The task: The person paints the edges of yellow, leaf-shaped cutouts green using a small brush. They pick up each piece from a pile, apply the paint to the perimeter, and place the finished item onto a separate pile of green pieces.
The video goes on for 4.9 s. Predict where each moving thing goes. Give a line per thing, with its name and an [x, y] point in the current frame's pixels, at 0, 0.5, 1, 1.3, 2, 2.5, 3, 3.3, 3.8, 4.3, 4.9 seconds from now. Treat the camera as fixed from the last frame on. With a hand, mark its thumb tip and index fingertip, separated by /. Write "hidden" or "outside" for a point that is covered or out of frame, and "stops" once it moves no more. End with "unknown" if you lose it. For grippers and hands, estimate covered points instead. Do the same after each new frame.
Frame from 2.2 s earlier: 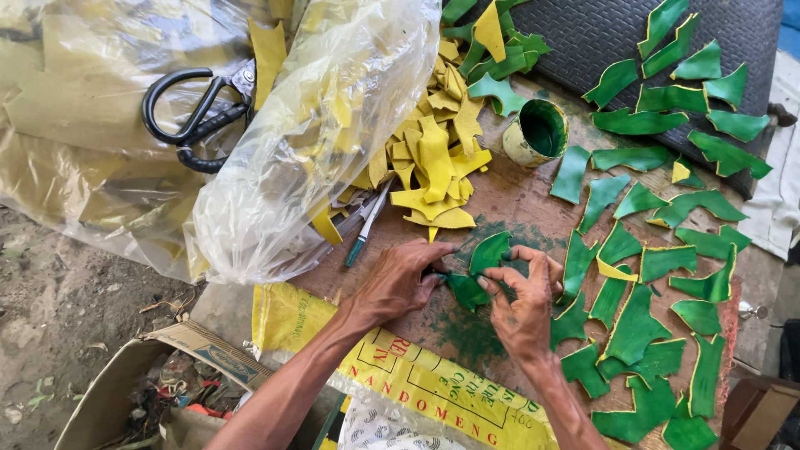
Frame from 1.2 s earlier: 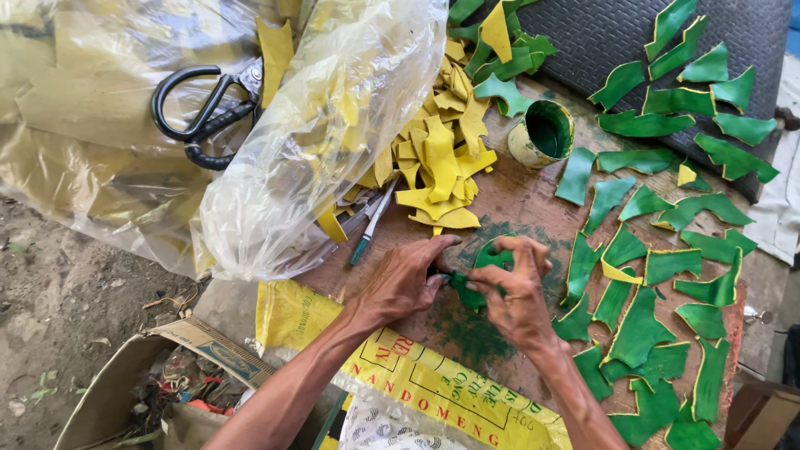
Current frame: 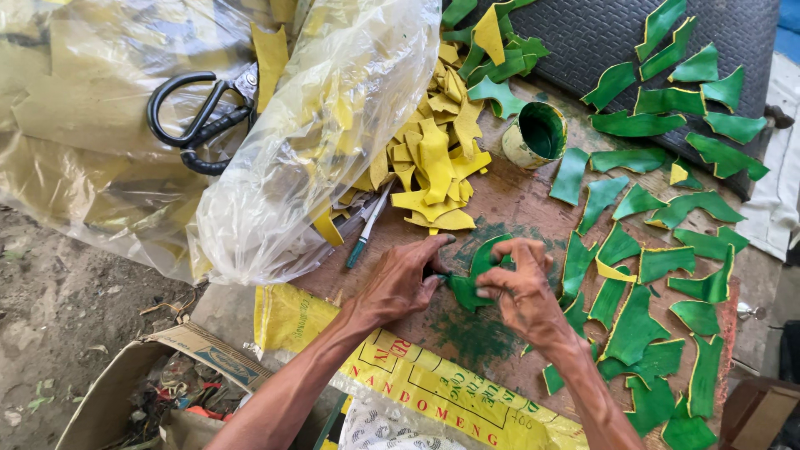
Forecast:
curved green cutout: [478, 274] [480, 273] [474, 280] [482, 274] [482, 275] [480, 269] [477, 275] [476, 277] [462, 295] stops
small green-stained sponge: hidden hidden hidden hidden [525, 298] [471, 299] [500, 279] [530, 249] hidden hidden [509, 274]
left hand: [436, 282]/[450, 237] [438, 282]/[451, 239] [438, 282]/[450, 242] [438, 281]/[453, 243] [439, 292]/[456, 264] [450, 309]/[448, 265] [447, 311]/[448, 269] [442, 311]/[448, 277] [411, 300]/[444, 288] [408, 305]/[438, 293] [407, 304]/[437, 294]
right hand: [481, 297]/[478, 292] [467, 288]/[467, 283] [477, 290]/[476, 291] [492, 284]/[493, 276] [535, 298]/[532, 289] [475, 308]/[485, 307] [491, 284]/[502, 285] [522, 254]/[535, 254] [469, 306]/[478, 302] [489, 262]/[500, 264] [501, 281]/[512, 282]

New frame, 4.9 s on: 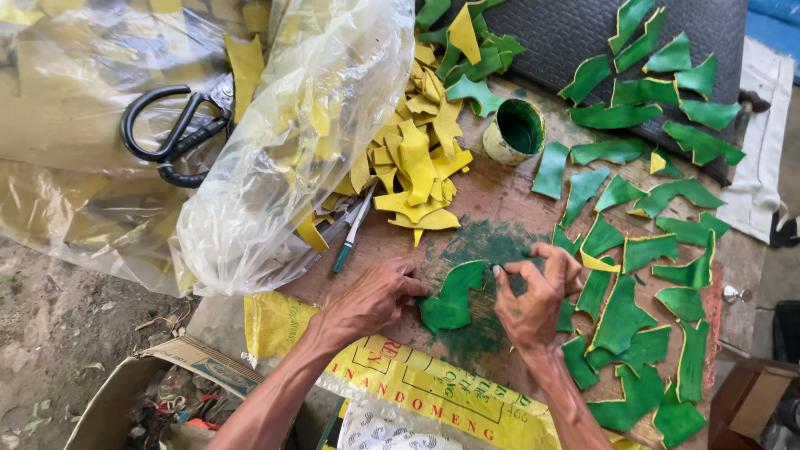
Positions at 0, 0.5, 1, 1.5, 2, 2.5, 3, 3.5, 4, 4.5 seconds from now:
curved green cutout: [454, 296] [462, 274] [464, 285] [471, 270] [473, 272] [480, 290] [483, 288] [481, 285] [494, 281] [621, 42]
small green-stained sponge: [498, 269] [456, 299] [512, 266] [459, 305] [479, 301] [508, 299] [509, 295] [521, 308] [534, 323] [565, 296]
left hand: [398, 304]/[427, 292] [426, 316]/[433, 306] [427, 318]/[433, 306] [444, 317]/[438, 309] [444, 317]/[453, 285] [447, 283]/[490, 250] [448, 299]/[494, 248] [452, 297]/[484, 244] [463, 290]/[502, 235] [611, 68]/[611, 1]
right hand: [490, 277]/[501, 277] [455, 303]/[467, 303] [501, 271]/[513, 278] [456, 309]/[468, 310] [482, 305]/[493, 304] [507, 305]/[520, 297] [506, 301]/[518, 298] [479, 318]/[490, 313] [535, 333]/[548, 322] [563, 298]/[579, 294]

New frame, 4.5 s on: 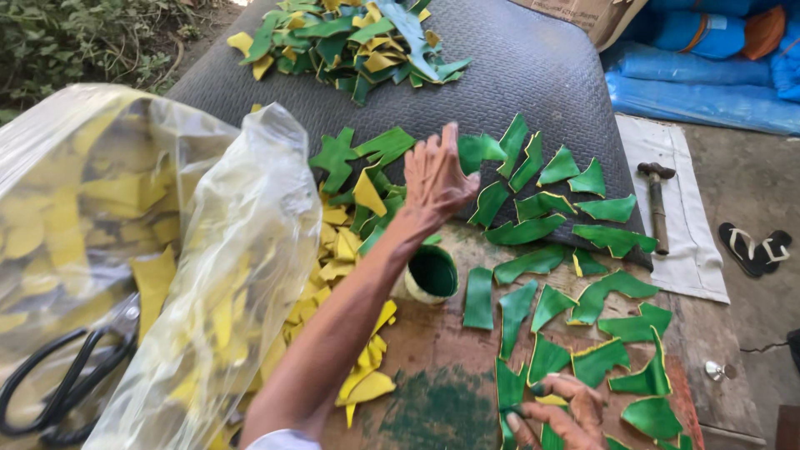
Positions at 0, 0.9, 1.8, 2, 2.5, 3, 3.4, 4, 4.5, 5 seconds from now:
curved green cutout: [476, 151] [444, 162] stops
three-pronged green cutout: [386, 145] [387, 138] [415, 408] [415, 408] [390, 424] [379, 431] [385, 433] [390, 423] [396, 414] [401, 407]
small green-stained sponge: [512, 411] [510, 402] [501, 412] [484, 416] [405, 431] [382, 437] [374, 445] [397, 419] [399, 423] [389, 428]
left hand: [476, 175]/[451, 124] [372, 156]/[370, 131] outside/[345, 400] outside/[358, 412] outside/[354, 441] outside/[336, 429] outside/[335, 424] outside/[351, 437] outside/[358, 417] outside/[359, 418]
right hand: [512, 413]/[525, 405] [506, 403]/[518, 397] [503, 417]/[507, 402] [489, 421]/[487, 404] [407, 439]/[412, 426] [384, 447]/[390, 439] [375, 447]/[384, 440] [396, 431]/[402, 423] [403, 429]/[409, 417] [391, 422]/[405, 421]

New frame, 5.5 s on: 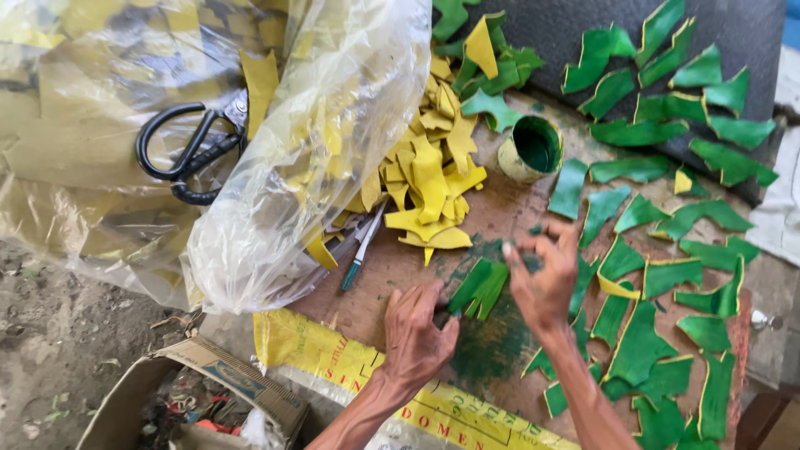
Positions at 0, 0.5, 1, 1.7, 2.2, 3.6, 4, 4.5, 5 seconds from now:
three-pronged green cutout: [480, 288] [464, 291] [466, 299] [467, 298] [464, 299] stops
small green-stained sponge: [510, 246] [456, 304] [492, 276] [476, 311] hidden [490, 314] [498, 289] hidden hidden
left hand: [453, 320]/[444, 284] [437, 327]/[442, 293] [439, 328]/[442, 296] [438, 331]/[442, 298] [435, 328]/[439, 297] [429, 331]/[433, 301] [431, 328]/[430, 297] [435, 329]/[432, 306] [435, 330]/[427, 314]
right hand: [503, 252]/[516, 251] [459, 308]/[471, 302] [485, 284]/[499, 288] [484, 304]/[496, 306] [468, 327]/[477, 322] [486, 318]/[493, 312] [486, 299]/[499, 298] [481, 283]/[497, 281] [460, 293]/[472, 296]

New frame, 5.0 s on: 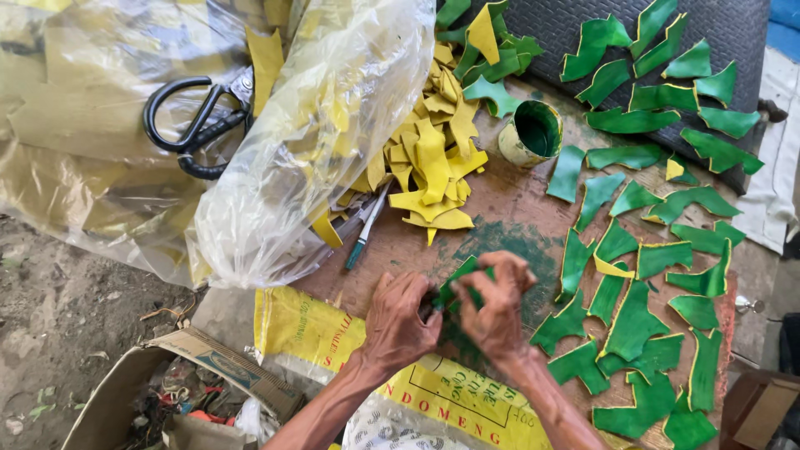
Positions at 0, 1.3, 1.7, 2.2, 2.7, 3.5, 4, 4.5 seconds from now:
three-pronged green cutout: [461, 280] [473, 287] [488, 303] [467, 279] [461, 286] [452, 293] [448, 300] [490, 269]
small green-stained sponge: hidden [522, 261] [521, 274] [499, 303] [486, 298] hidden hidden [562, 266]
left hand: [437, 312]/[430, 295] [440, 312]/[434, 296] [445, 288]/[468, 274] [458, 319]/[446, 245] [451, 323]/[435, 262] [448, 327]/[433, 272] [450, 327]/[426, 268] [464, 308]/[442, 239]
right hand: [460, 278]/[472, 281] [512, 267]/[524, 267] [519, 280]/[533, 273] [496, 310]/[504, 302] [482, 303]/[493, 297] [467, 273]/[479, 273] [457, 271]/[468, 267] [564, 270]/[579, 267]

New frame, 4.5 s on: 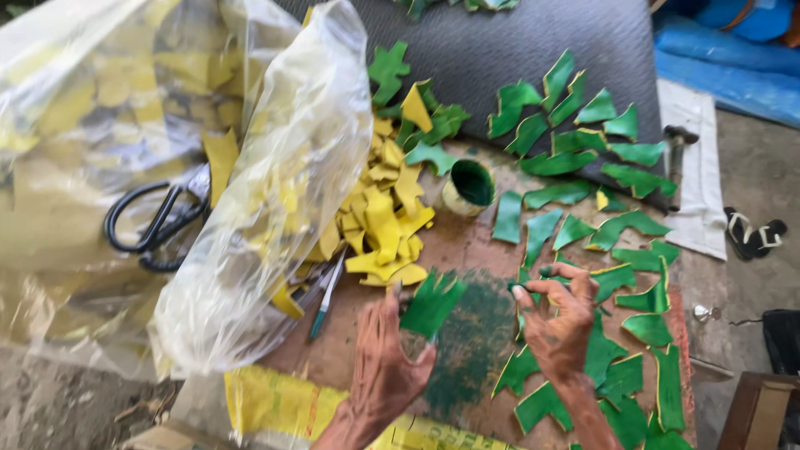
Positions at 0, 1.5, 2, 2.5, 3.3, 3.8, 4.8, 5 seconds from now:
three-pronged green cutout: [431, 305] [517, 160] [516, 154] [506, 148] stops
branching green cutout: [431, 156] [431, 156] [431, 156] [431, 156] [456, 134] [456, 295] [461, 313] [464, 315]
small green-stained sponge: [515, 288] [509, 220] [499, 222] [528, 230] [540, 237] [538, 216] hidden hidden
left hand: [427, 343]/[394, 280] [491, 164]/[514, 127] [494, 151]/[514, 124] [437, 151]/[448, 149] [442, 123]/[449, 108] [423, 320]/[418, 276] [427, 366]/[421, 333] [426, 368]/[421, 335]
right hand: [517, 291]/[530, 286] [509, 223]/[510, 221] [501, 225]/[503, 223] [526, 231]/[528, 229] [541, 241]/[545, 232] [542, 221]/[542, 208] [496, 192]/[491, 183] [497, 191]/[493, 182]

